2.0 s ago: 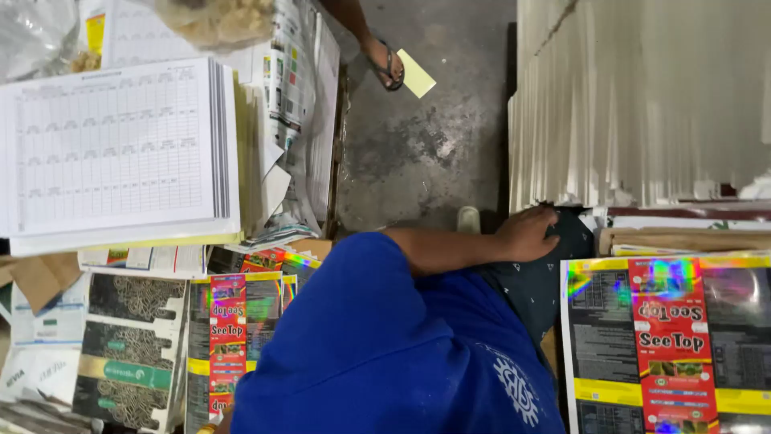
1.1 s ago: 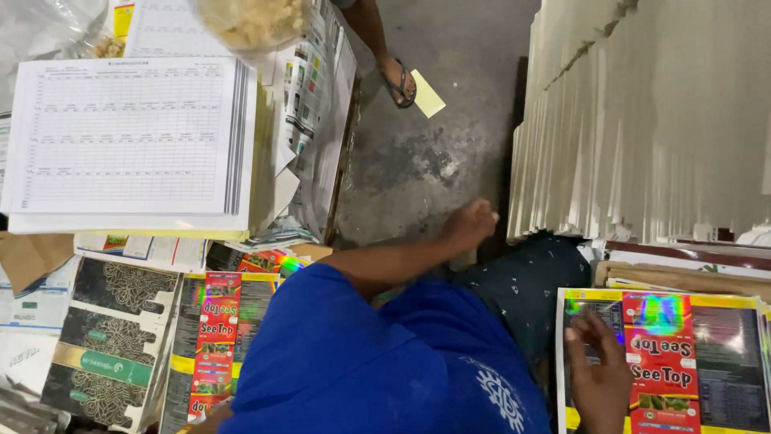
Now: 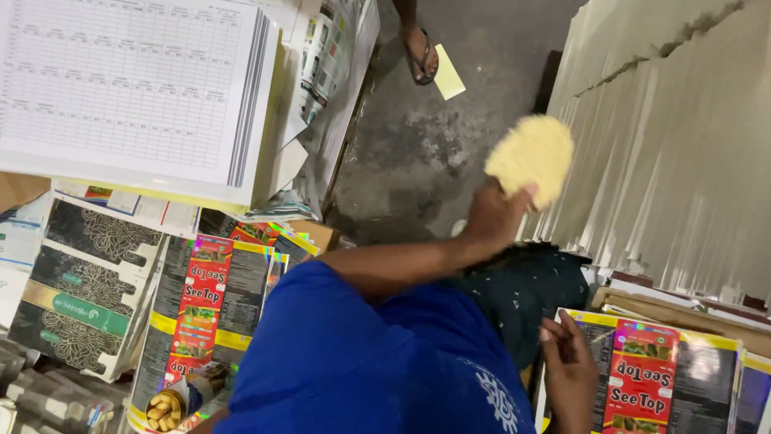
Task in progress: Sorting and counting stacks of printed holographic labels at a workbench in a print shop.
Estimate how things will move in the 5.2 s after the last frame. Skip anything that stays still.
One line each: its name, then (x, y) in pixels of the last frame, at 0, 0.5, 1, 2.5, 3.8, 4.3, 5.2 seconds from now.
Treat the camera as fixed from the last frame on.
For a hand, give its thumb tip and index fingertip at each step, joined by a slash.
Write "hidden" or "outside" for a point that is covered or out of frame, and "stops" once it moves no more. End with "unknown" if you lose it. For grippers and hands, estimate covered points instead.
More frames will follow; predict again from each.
round pale rice cracker: (531, 160) (598, 342) (689, 247) outside outside outside (711, 309)
round pale rice cracker: hidden hidden hidden (546, 133) (695, 324) (668, 308) (604, 297)
left hand: (528, 191)/(533, 183) (568, 337)/(570, 328) (499, 170)/(504, 187) (525, 158)/(524, 138) (671, 335)/(692, 310) (647, 317)/(665, 292) (586, 322)/(600, 284)
right hand: (542, 335)/(558, 315) (607, 360)/(621, 336) (675, 265)/(692, 238) (746, 412)/outside outside outside (566, 362)/(562, 349)

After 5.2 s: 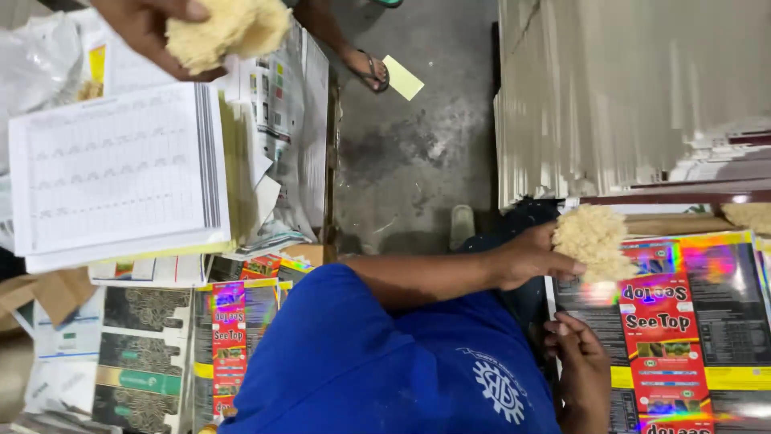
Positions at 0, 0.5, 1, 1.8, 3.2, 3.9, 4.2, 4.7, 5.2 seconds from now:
round pale rice cracker: (593, 244) (494, 240) (368, 131) (357, 108) (438, 144) (492, 161) (485, 167) (502, 163) (517, 166)
round pale rice cracker: hidden hidden hidden (389, 101) hidden outside outside outside outside
left hand: (577, 267)/(589, 234) (496, 265)/(503, 243) (382, 132)/(378, 122) (378, 109)/(382, 102) (437, 164)/(443, 141) (484, 171)/(491, 155) (478, 176)/(488, 163) (490, 171)/(499, 151) (502, 177)/(512, 156)
right hand: (567, 324)/(564, 313) (521, 256)/(524, 247) (434, 111)/(447, 92) (413, 87)/(422, 79) unknown

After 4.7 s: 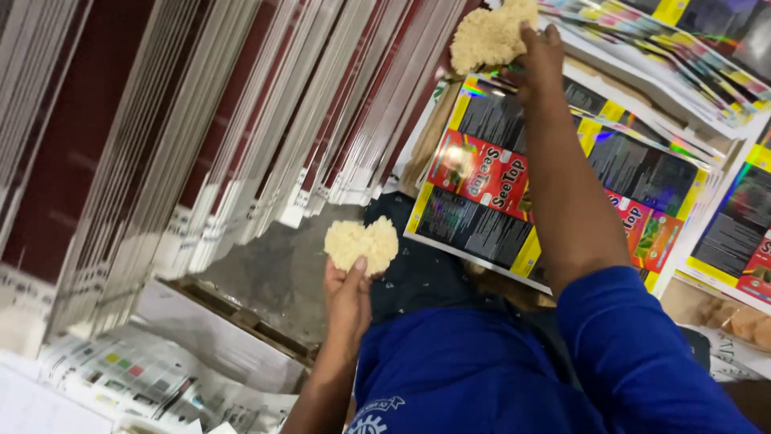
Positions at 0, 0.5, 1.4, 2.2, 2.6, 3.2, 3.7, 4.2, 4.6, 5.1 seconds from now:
round pale rice cracker: (361, 245) (371, 238) outside outside (436, 275) (466, 75) (484, 126) (501, 276) (493, 278) (499, 274)
round pale rice cracker: (492, 36) (514, 46) stops
clear packet of brown snacks: (737, 321) (737, 321) (737, 321) (737, 321) (737, 321) (737, 321) (737, 321) (737, 321) outside outside
left hand: (361, 260)/(349, 238) (372, 259)/(360, 235) outside outside/(523, 392) (436, 296)/(428, 262) (468, 94)/(452, 84) (473, 144)/(460, 128) (492, 288)/(495, 256) (486, 293)/(493, 262) (483, 295)/(494, 269)
right hand: (524, 26)/(547, 25) (514, 47)/(546, 35) (483, 308)/(484, 285) (475, 327)/(468, 300) (464, 321)/(462, 297) (453, 325)/(449, 303) (444, 319)/(444, 300) (510, 328)/(530, 283) (718, 388)/outside (715, 391)/(737, 399)

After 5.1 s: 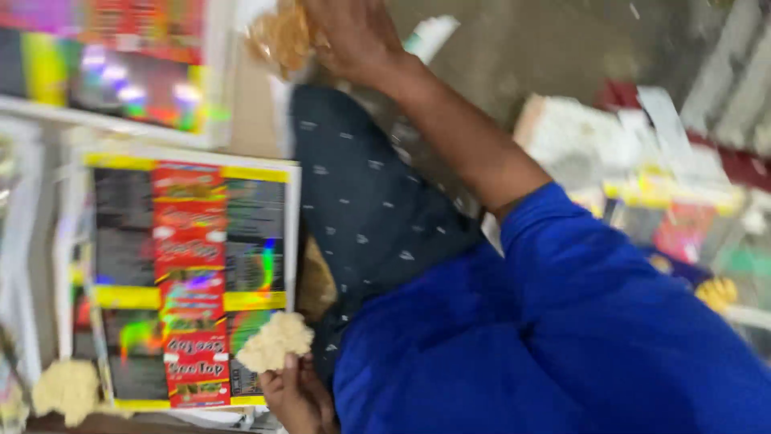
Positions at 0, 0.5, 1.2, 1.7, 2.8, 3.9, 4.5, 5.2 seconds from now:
round pale rice cracker: (275, 342) (261, 364) (281, 324) (338, 314) (289, 245) outside outside (281, 258)
clear packet of brown snacks: (279, 39) (634, 217) (604, 287) hidden hidden hidden hidden hidden
left hand: (296, 357)/(274, 344) (287, 379)/(268, 361) (290, 348)/(262, 323) (343, 335)/(318, 313) (272, 396)/(254, 391) (295, 430)/outside (299, 425)/(288, 433) (299, 421)/(287, 431)
right hand: (321, 46)/(317, 20) (625, 223)/(634, 210) (610, 284)/(638, 281) (467, 240)/(468, 216) (317, 241)/(306, 224) outside outside (314, 239)/(301, 213)

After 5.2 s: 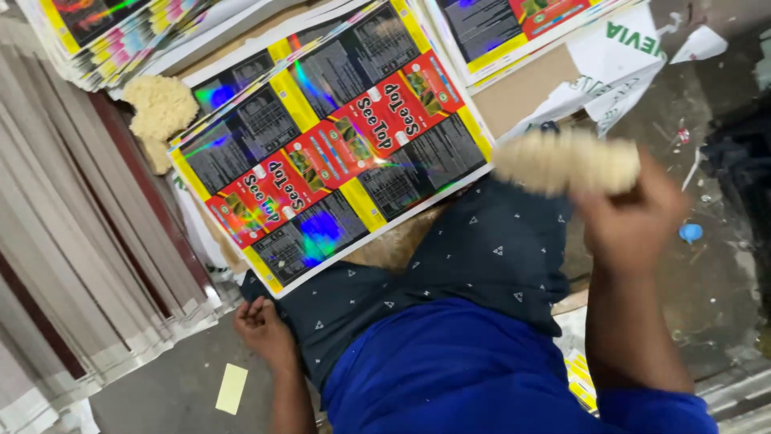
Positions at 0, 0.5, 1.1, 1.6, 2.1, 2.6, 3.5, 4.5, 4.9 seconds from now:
round pale rice cracker: (566, 164) (527, 103) (520, 99) stops
stack of holographic SeeTop label sheets: (329, 149) (329, 149) (329, 149) (335, 152) (325, 159) (324, 163) (321, 170) (324, 204) (340, 186)
left hand: (266, 302)/(248, 301) (270, 303)/(251, 301) (271, 301)/(255, 298) (270, 274)/(255, 270) (282, 259)/(257, 268) (279, 263)/(255, 269) (262, 259)/(264, 257) (251, 245)/(253, 239) (244, 235)/(239, 221)
right hand: (580, 176)/(598, 152) (541, 103)/(556, 94) (548, 109)/(575, 89) (478, 152)/(490, 134) (478, 150)/(491, 137) (486, 153)/(489, 143) (468, 171)/(468, 148) (478, 159)/(472, 134) (489, 172)/(488, 152)

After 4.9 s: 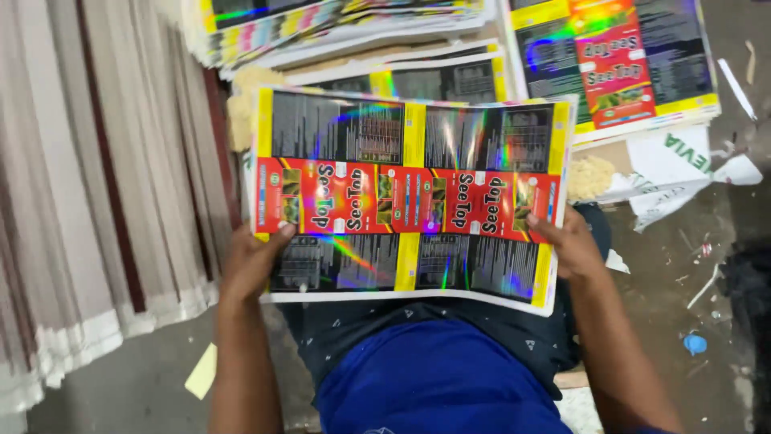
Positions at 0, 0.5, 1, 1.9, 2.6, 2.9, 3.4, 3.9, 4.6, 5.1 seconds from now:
stack of holographic SeeTop label sheets: (410, 200) (678, 23) outside (624, 18) (471, 138) stops
right hand: (529, 218)/(529, 200) (631, 170)/(642, 146) (610, 56)/(632, 48) (627, 64)/(612, 65) (536, 249)/(545, 228) (529, 244)/(542, 217) (528, 242)/(541, 215) (531, 244)/(546, 213) (462, 221)/(466, 169) (495, 189)/(523, 161)

